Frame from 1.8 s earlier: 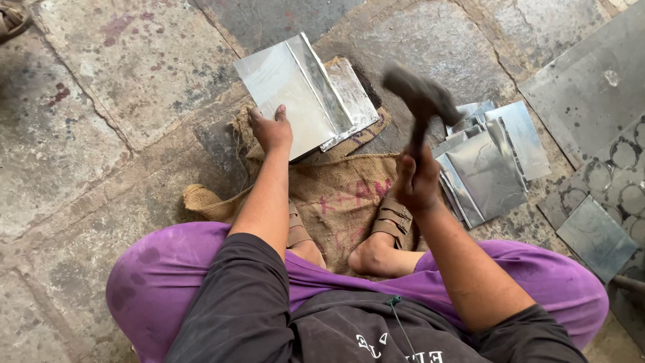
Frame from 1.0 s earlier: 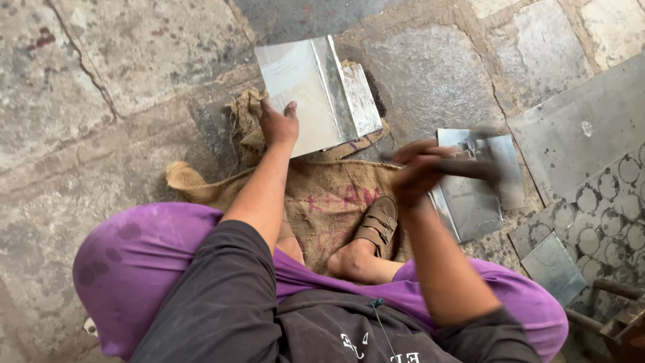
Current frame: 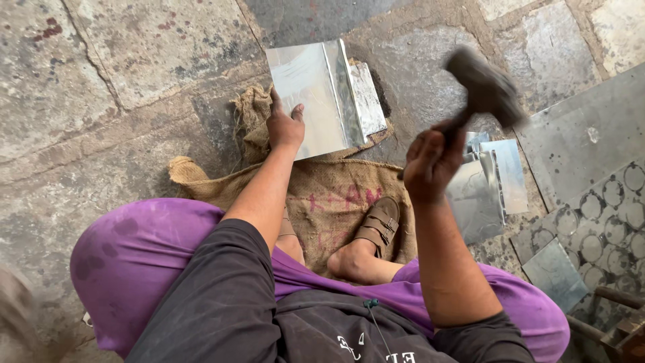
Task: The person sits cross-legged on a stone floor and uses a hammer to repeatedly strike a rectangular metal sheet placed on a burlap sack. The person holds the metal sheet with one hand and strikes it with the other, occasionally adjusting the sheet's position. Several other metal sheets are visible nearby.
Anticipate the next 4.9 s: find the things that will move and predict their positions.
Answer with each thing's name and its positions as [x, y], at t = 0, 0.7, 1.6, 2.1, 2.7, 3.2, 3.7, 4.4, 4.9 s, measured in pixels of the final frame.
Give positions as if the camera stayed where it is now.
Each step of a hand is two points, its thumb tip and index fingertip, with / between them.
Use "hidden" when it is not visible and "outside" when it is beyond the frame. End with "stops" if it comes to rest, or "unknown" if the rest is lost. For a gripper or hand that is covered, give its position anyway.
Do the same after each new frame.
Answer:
ball-peen hammer: [467, 113] [446, 158] [416, 100] [389, 111] [407, 92] [379, 116] [361, 131] [396, 86] [358, 113]
shiny metal sheet with folded edge: [315, 99] [318, 101] [316, 105] [319, 107] [319, 108] [320, 111] [319, 111] [318, 108] [313, 114]
left hand: [302, 106]/[269, 86] [302, 109]/[271, 91] [300, 112]/[268, 90] [302, 114]/[273, 90] [304, 116]/[272, 92] [303, 117]/[275, 94] [304, 118]/[276, 94] [301, 119]/[271, 97] [298, 120]/[270, 94]
right hand: [431, 139]/[425, 140] [406, 150]/[404, 153] [405, 130]/[399, 134] [384, 134]/[379, 144] [412, 123]/[394, 142] [382, 136]/[373, 152] [362, 137]/[362, 147] [395, 119]/[383, 135] [363, 129]/[363, 139]

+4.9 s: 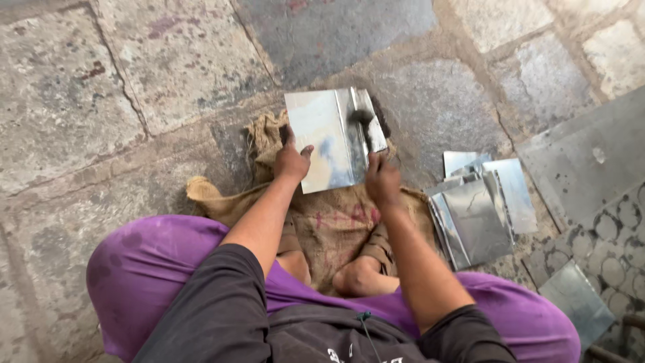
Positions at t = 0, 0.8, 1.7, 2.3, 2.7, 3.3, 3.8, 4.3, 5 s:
ball-peen hammer: [367, 137] [441, 98] [363, 138] [360, 133] [399, 119] [391, 111] [415, 98] [421, 71] [419, 93]
left hand: [312, 145]/[286, 122] [310, 148]/[285, 125] [306, 151]/[281, 126] [305, 150]/[281, 124] [305, 151]/[281, 126] stops
right hand: [372, 151]/[373, 161] [425, 130]/[411, 132] [368, 146]/[367, 157] [366, 143]/[362, 160] [389, 140]/[404, 122] [383, 133]/[396, 118] [396, 132]/[413, 112] [404, 113]/[421, 93] [395, 122]/[406, 104]

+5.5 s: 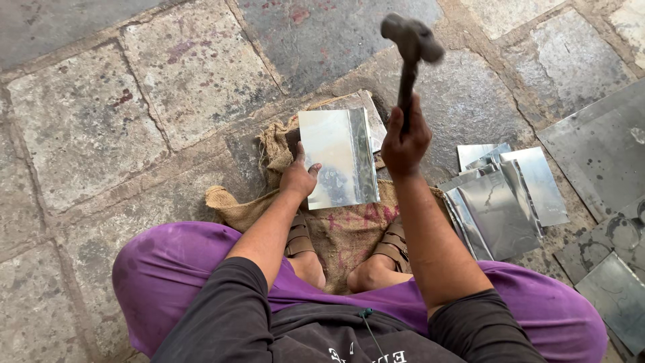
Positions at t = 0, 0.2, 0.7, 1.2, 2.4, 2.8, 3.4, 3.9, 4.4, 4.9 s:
ball-peen hammer: [407, 76] [369, 123] [389, 101] [379, 112] [403, 119] [512, 128] [639, 268] [555, 222] [446, 195] [424, 183]
shiny metal sheet with folded edge: [339, 158] [338, 160] [338, 159] [337, 160] [330, 163] [339, 157] [363, 146] [364, 158] [344, 169] [328, 163]
left hand: [320, 166]/[297, 143] [320, 166]/[297, 143] [319, 166]/[296, 142] [318, 165]/[295, 141] [305, 161]/[305, 168] [307, 155]/[305, 156] [317, 126]/[318, 131] [325, 150]/[323, 148] [317, 165]/[316, 168] [302, 162]/[302, 167]
right hand: [398, 114]/[403, 99] [365, 141]/[370, 129] [383, 128]/[391, 112] [375, 135]/[377, 121] [396, 132]/[399, 130] [486, 132]/[483, 139] [635, 264]/[615, 264] [542, 220]/[539, 229] [437, 200]/[438, 200] [418, 189]/[418, 186]

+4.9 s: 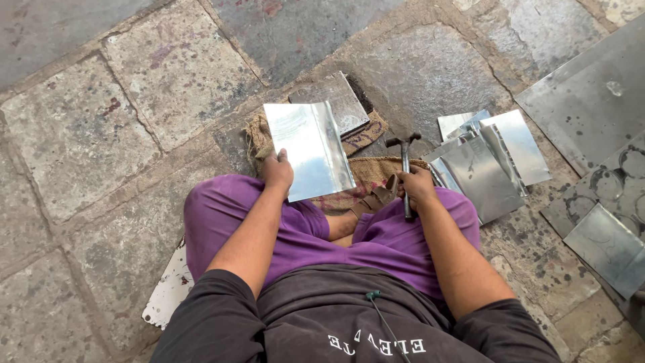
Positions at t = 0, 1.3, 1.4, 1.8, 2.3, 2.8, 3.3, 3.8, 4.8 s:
ball-peen hammer: [405, 164] [337, 85] [355, 39] [335, 114] [399, 92] [411, 38] [382, 36] [356, 71] [346, 111]
left hand: [283, 150]/[284, 156] [291, 162]/[282, 154] [291, 163]/[282, 156] [292, 163]/[284, 156] [290, 164]/[283, 158] [288, 160]/[284, 157] stops
right hand: [399, 171]/[400, 168] [344, 107]/[347, 97] [360, 82]/[364, 67] [344, 133]/[345, 128] [370, 109]/[366, 105] [388, 92]/[395, 73] [380, 77]/[386, 61] [359, 101]/[363, 97] [354, 133]/[359, 119]

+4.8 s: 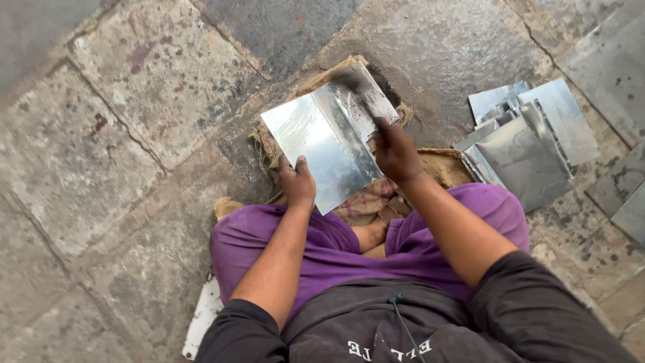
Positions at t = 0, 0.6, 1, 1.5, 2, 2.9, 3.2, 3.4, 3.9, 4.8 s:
ball-peen hammer: [365, 103] [369, 106] [456, 47] [430, 47] [395, 48] [406, 91] [406, 39] [508, 73] [518, 7] [396, 100]
shiny metal sheet with folded edge: [321, 149] [321, 146] [319, 142] [317, 142] [315, 141] [315, 138] [315, 144] [316, 140] [314, 145] [316, 139]
left hand: [301, 161]/[295, 152] [301, 156]/[292, 141] [300, 155]/[290, 138] [299, 156]/[290, 139] [298, 156]/[287, 139] [297, 155]/[288, 139] [296, 154]/[288, 138] [299, 150]/[288, 133] [295, 153]/[284, 136] [297, 149]/[282, 139]
right hand: [378, 128]/[383, 110] [381, 122]/[385, 109] [436, 93]/[453, 60] [421, 65]/[432, 43] [399, 86]/[404, 72] [397, 117]/[394, 118] [409, 90]/[416, 70] [442, 117]/[458, 90] [455, 85]/[477, 56] [388, 104]/[385, 102]

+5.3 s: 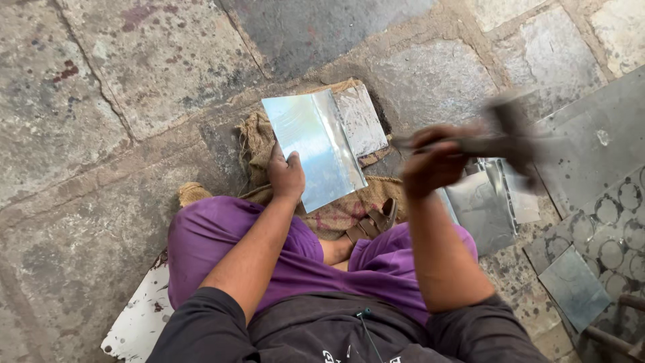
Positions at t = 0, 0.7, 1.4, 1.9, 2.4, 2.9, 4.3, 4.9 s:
ball-peen hammer: [482, 146] [363, 134] [386, 108] [367, 138] [386, 134] [453, 173] [377, 118] [396, 99]
shiny metal sheet with folded edge: [314, 149] [312, 149] [306, 150] [306, 147] [307, 143] [306, 141] [298, 140] [293, 124]
left hand: [294, 152]/[278, 136] [292, 155]/[283, 135] [287, 152]/[279, 132] [287, 152]/[276, 130] [284, 152]/[276, 131] [283, 147]/[273, 129] [278, 142]/[271, 120] [272, 137]/[268, 119]
right hand: [416, 133]/[420, 122] [361, 154]/[368, 140] [388, 130]/[394, 117] [369, 151]/[369, 143] [390, 157]/[395, 143] [424, 171]/[424, 149] [380, 147]/[385, 136] [397, 135]/[398, 130]

